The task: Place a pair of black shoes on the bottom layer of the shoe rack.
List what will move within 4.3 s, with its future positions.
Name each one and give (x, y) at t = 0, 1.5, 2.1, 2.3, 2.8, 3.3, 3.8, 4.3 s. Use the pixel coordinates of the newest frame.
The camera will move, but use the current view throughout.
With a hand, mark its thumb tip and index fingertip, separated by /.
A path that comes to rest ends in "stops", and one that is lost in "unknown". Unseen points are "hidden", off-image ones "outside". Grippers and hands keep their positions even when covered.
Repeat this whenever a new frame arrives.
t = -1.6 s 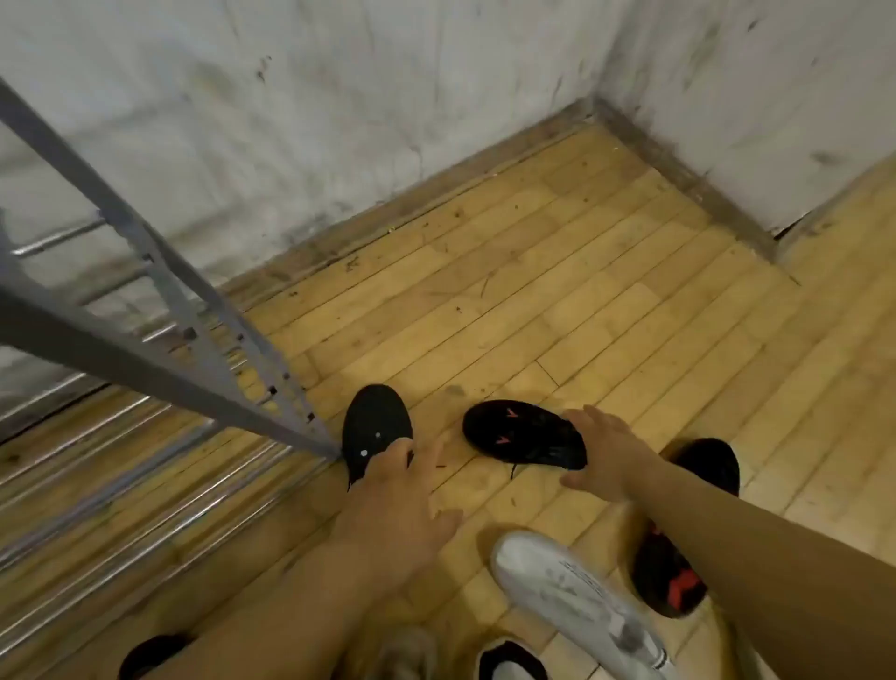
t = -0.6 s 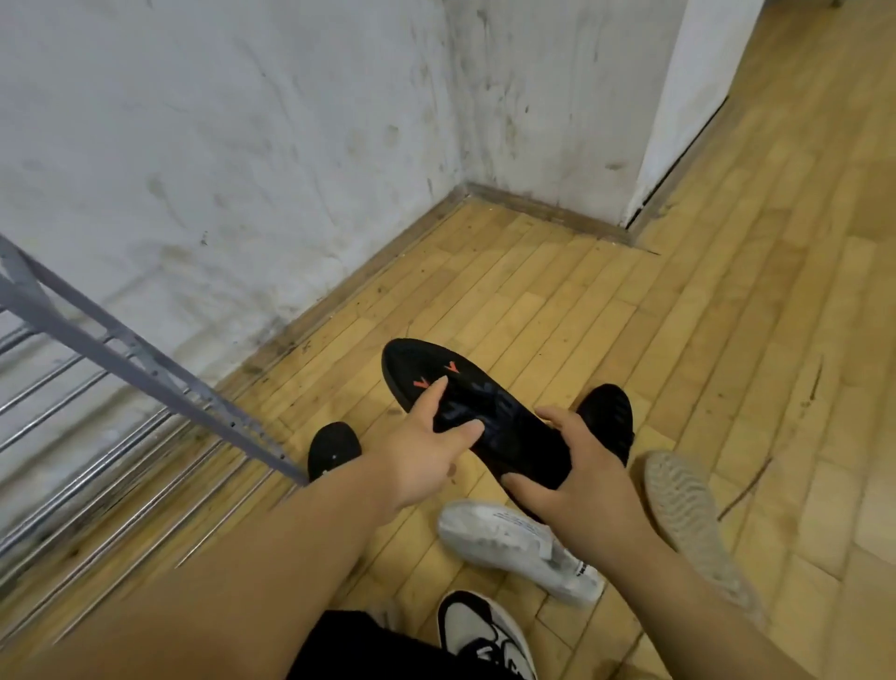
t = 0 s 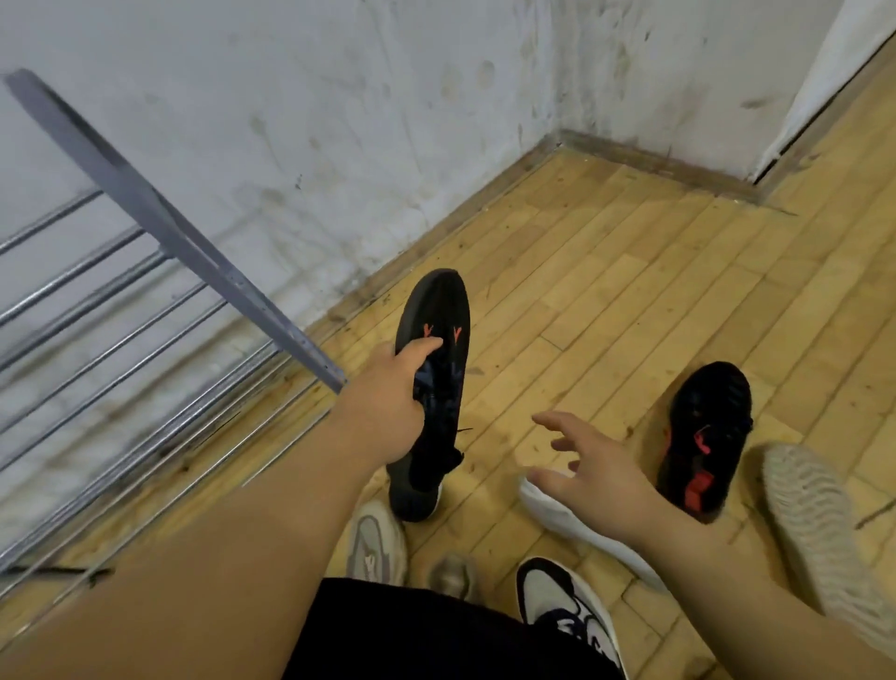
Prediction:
black shoe with orange marks: (434, 386) outside outside outside outside outside (232, 623) (282, 549)
left hand: (408, 397)/(440, 332) outside outside outside outside outside outside outside/(57, 634)
right hand: (527, 470)/(531, 412) outside outside outside outside outside (284, 582)/(241, 552) (342, 512)/(298, 511)

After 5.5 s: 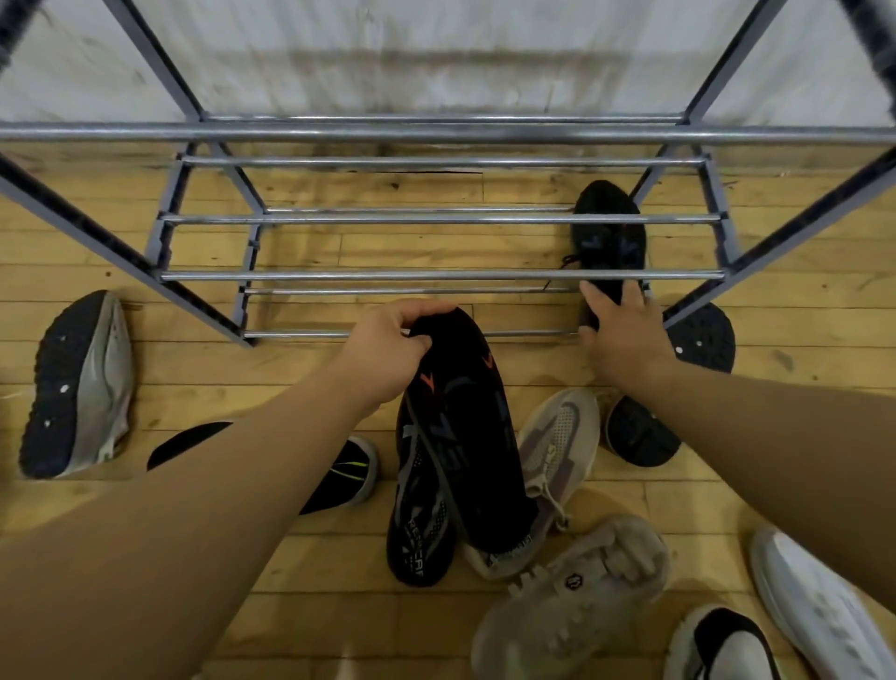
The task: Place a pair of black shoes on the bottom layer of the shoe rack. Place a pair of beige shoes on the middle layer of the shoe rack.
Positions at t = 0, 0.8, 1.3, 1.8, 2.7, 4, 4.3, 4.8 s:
black shoe with orange marks: (610, 252) (613, 263) (613, 263) (614, 261) (606, 298) stops
black shoe with orange marks: (469, 428) (481, 367) (490, 327) (539, 254) (552, 293) stops
left hand: (423, 334)/(454, 302) (439, 404)/(442, 356) (473, 368)/(458, 316) (561, 302)/(528, 270) (531, 495)/(545, 433) unknown
right hand: (582, 328)/(587, 283) (483, 387)/(490, 355) (571, 348)/(579, 298) (605, 366)/(604, 294) (570, 396)/(553, 381) unknown

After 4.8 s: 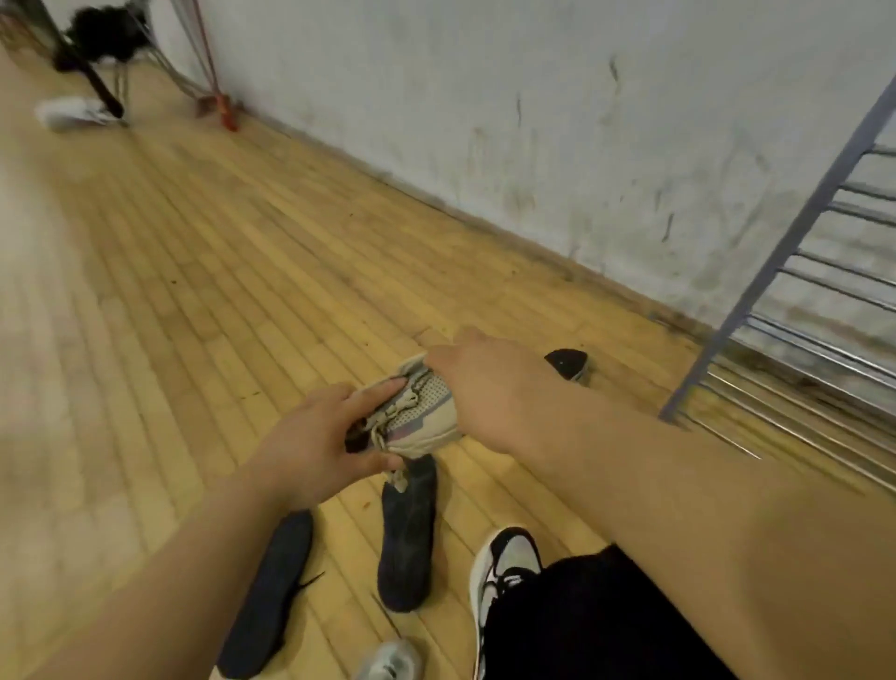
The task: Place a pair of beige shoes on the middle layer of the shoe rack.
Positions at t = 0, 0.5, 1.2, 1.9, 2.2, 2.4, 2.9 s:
beige shoe with gray and pink trim: (409, 412) (417, 509) (437, 503) (465, 501) (446, 474) (455, 411) outside
left hand: (403, 457)/(400, 373) (409, 565)/(398, 485) (432, 559)/(412, 484) (436, 583)/(414, 517) (447, 534)/(417, 477) (441, 462)/(410, 420) outside
right hand: (462, 394)/(438, 367) (436, 497)/(415, 458) (460, 463)/(421, 438) (493, 448)/(463, 428) (477, 423)/(450, 393) (496, 376)/(474, 335) outside

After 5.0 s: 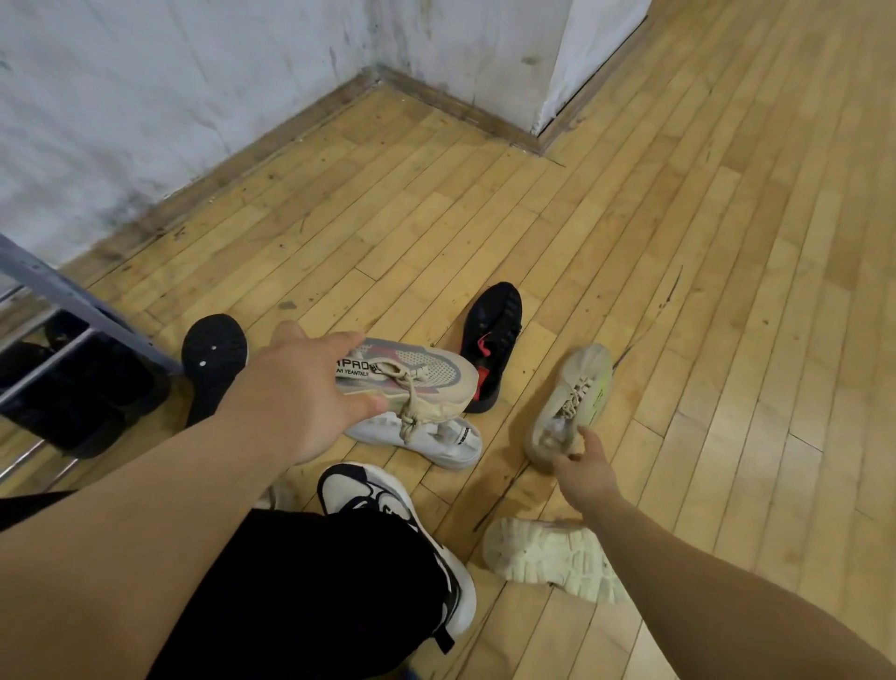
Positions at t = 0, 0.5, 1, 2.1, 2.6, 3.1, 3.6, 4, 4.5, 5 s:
beige shoe with gray and pink trim: (399, 381) (389, 390) (379, 388) (331, 402) outside hidden hidden hidden hidden outside
beige shoe with gray and pink trim: (554, 557) (572, 552) (522, 582) (504, 589) (287, 398) outside outside outside outside outside
left hand: (390, 394)/(357, 325) (380, 402)/(348, 333) (371, 398)/(338, 331) (318, 421)/(281, 348) outside unknown
right hand: (550, 450)/(577, 427) (491, 572)/(486, 493) (502, 545)/(503, 480) (458, 509)/(440, 490) (316, 316)/(259, 244) outside outside outside outside outside

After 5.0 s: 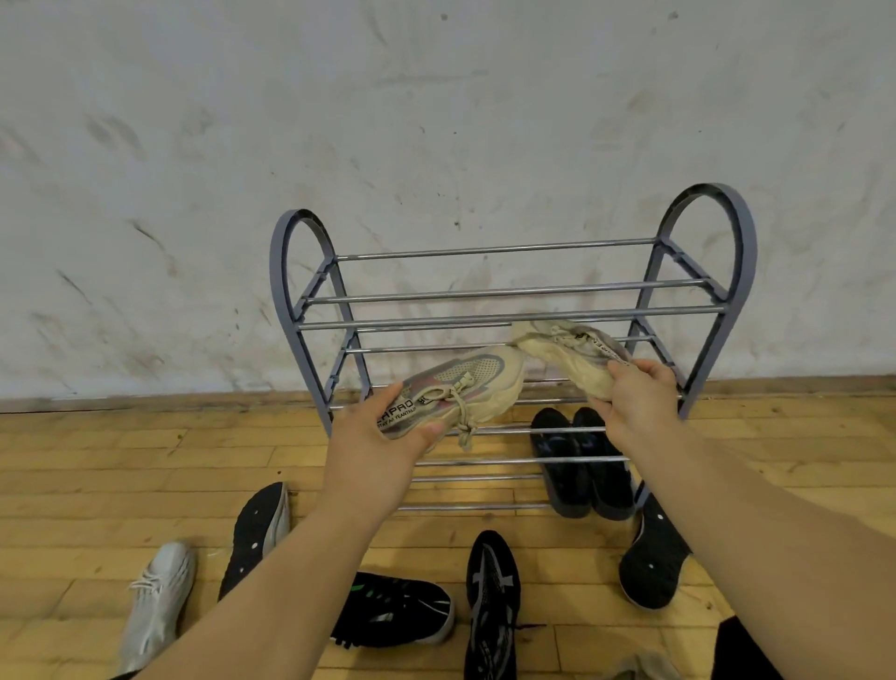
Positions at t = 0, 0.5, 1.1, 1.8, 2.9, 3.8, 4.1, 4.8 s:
beige shoe with gray and pink trim: (448, 394) (441, 397) (545, 408) (638, 390) (616, 354) (637, 349) stops
beige shoe with gray and pink trim: (574, 356) (554, 354) (558, 344) (558, 344) (562, 353) (561, 354) (565, 353) (584, 348)
left hand: (446, 419)/(404, 379) (433, 415)/(397, 380) (541, 446)/(521, 409) (653, 414)/(623, 381) (571, 399)/(565, 362) (569, 400)/(565, 365) (570, 400)/(568, 366) (594, 391)/(590, 359)
right hand: (609, 365)/(622, 361) (557, 395)/(579, 376) (583, 405)/(579, 374) (664, 398)/(656, 365) (658, 357)/(645, 337) (638, 385)/(647, 348) (638, 384)/(653, 343) (645, 387)/(652, 347)

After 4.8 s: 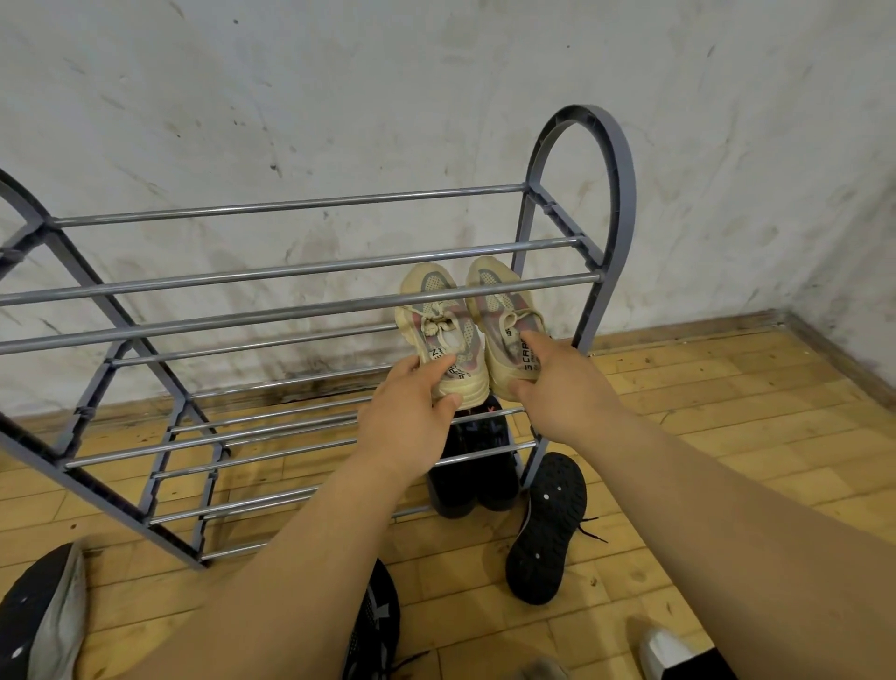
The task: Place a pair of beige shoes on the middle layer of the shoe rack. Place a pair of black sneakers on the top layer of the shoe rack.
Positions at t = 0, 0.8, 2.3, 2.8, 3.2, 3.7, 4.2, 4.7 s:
black sneaker with gray mesh pattern: (378, 624) (378, 624) (392, 640) (437, 602) (179, 590) outside outside outside
left hand: (454, 390)/(449, 347) (454, 524)/(438, 436) outside/(342, 663) outside/(387, 628) outside unknown
right hand: (514, 378)/(521, 324) (541, 497)/(553, 411) (379, 623)/(382, 581) (441, 609)/(443, 570) (151, 662)/(186, 575) unknown

